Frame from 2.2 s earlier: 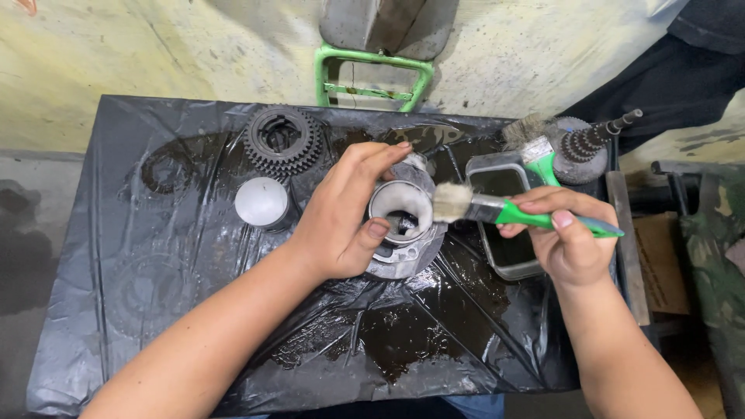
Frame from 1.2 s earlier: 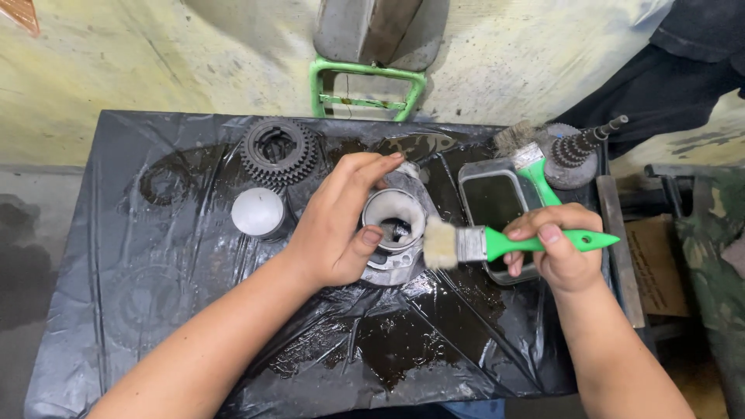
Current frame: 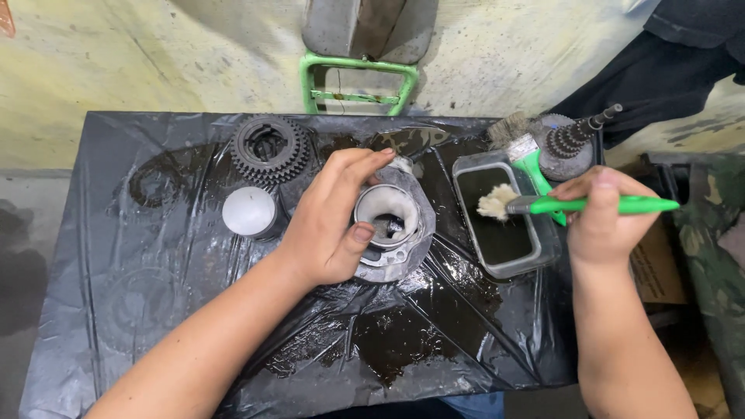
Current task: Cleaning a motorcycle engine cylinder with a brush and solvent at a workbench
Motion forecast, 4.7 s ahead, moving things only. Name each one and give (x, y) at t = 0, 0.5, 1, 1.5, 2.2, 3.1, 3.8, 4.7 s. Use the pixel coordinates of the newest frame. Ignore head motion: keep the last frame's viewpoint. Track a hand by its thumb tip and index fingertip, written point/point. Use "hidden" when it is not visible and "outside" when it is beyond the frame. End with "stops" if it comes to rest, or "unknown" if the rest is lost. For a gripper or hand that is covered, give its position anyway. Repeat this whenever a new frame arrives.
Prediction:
green-handled paintbrush with pale bristles: (554, 205) (544, 205) (568, 186) (584, 180) (495, 223) (495, 229) (484, 265) (475, 231)
right hand: (600, 179)/(567, 198) (573, 167)/(556, 200) (649, 150)/(588, 183) (658, 152)/(600, 183) (516, 220)/(500, 215) (513, 216)/(495, 222) (508, 257)/(486, 260) (495, 243)/(480, 233)

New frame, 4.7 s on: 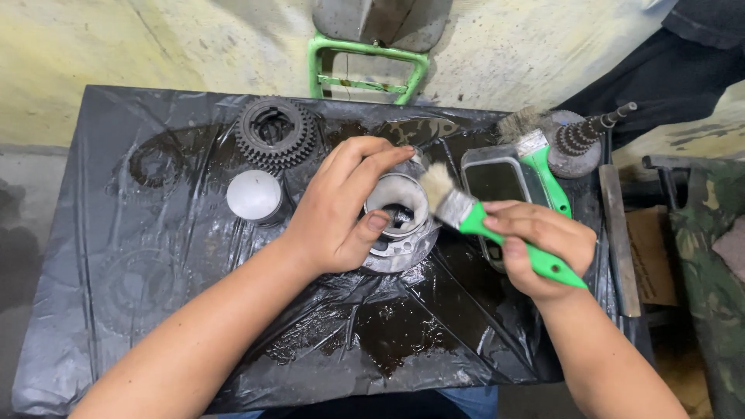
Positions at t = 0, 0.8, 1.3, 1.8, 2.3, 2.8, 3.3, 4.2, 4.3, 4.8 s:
green-handled paintbrush with pale bristles: (485, 225) (486, 224) (473, 193) (489, 259) (494, 257) (497, 252) (491, 262) (497, 254) (495, 259) (480, 277)
right hand: (506, 237)/(490, 226) (508, 240)/(492, 227) (491, 201)/(478, 190) (522, 244)/(491, 256) (534, 247)/(501, 257) (533, 249)/(505, 256) (524, 279)/(500, 268) (535, 261)/(505, 253) (522, 279)/(491, 257) (467, 269)/(447, 264)

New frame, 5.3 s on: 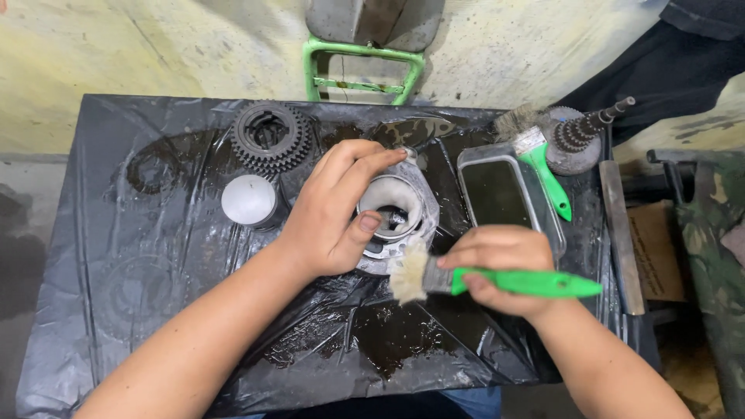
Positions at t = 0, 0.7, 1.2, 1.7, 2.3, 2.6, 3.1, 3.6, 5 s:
green-handled paintbrush with pale bristles: (473, 280) (488, 254) (487, 266) (481, 277) (465, 297) (482, 259) (481, 267) (475, 281) (478, 278)
right hand: (464, 272)/(441, 266) (489, 241)/(469, 235) (487, 247)/(464, 244) (479, 273)/(454, 251) (446, 306)/(430, 280) (474, 246)/(466, 229) (471, 259)/(461, 243) (468, 274)/(448, 258) (475, 271)/(449, 258)

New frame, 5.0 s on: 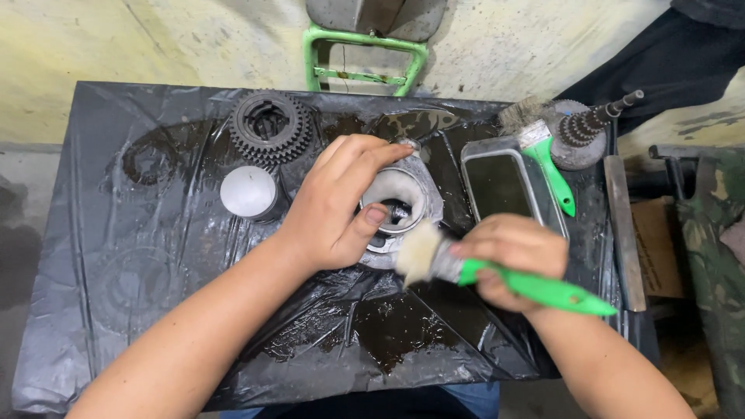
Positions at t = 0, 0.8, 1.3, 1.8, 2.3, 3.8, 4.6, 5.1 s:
green-handled paintbrush with pale bristles: (482, 274) (513, 206) (491, 243) (499, 236) (498, 226) (498, 220) (476, 273) (473, 272)
right hand: (480, 267)/(453, 253) (515, 188)/(498, 186) (486, 240)/(469, 219) (495, 231)/(471, 219) (491, 218)/(471, 209) (501, 209)/(477, 201) (480, 269)/(447, 252) (472, 267)/(442, 252)

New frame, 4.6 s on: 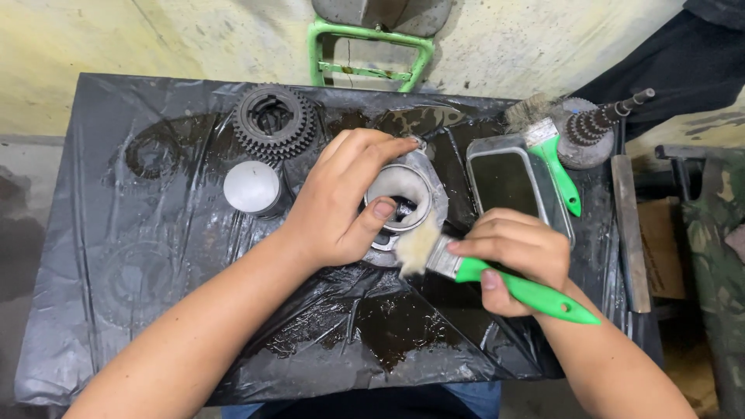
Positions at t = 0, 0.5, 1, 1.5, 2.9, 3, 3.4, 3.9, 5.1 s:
green-handled paintbrush with pale bristles: (481, 272) (478, 272) (492, 247) (502, 217) (503, 220) (503, 209) (490, 198) (495, 188) (493, 187)
right hand: (485, 268)/(452, 250) (478, 266)/(447, 251) (496, 241)/(465, 229) (506, 206)/(480, 198) (506, 211)/(489, 210) (507, 197)/(494, 193) (472, 209)/(480, 178) (502, 193)/(488, 164) (500, 188)/(486, 164)

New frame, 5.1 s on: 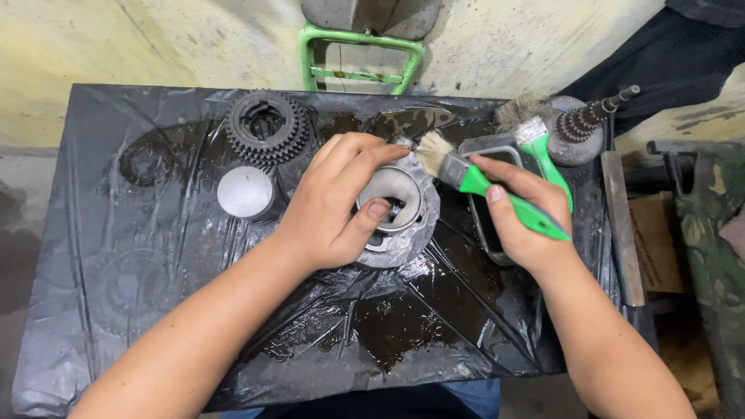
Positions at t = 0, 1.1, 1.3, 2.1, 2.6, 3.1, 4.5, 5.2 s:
green-handled paintbrush with pale bristles: (484, 186) (486, 194) (489, 193) (481, 204) (470, 204) (476, 200) (474, 202) (465, 210)
right hand: (491, 186)/(477, 164) (494, 194)/(476, 171) (497, 198)/(480, 170) (490, 215)/(480, 184) (476, 211)/(463, 180) (485, 216)/(478, 175) (478, 216)/(509, 158) (472, 218)/(452, 187)

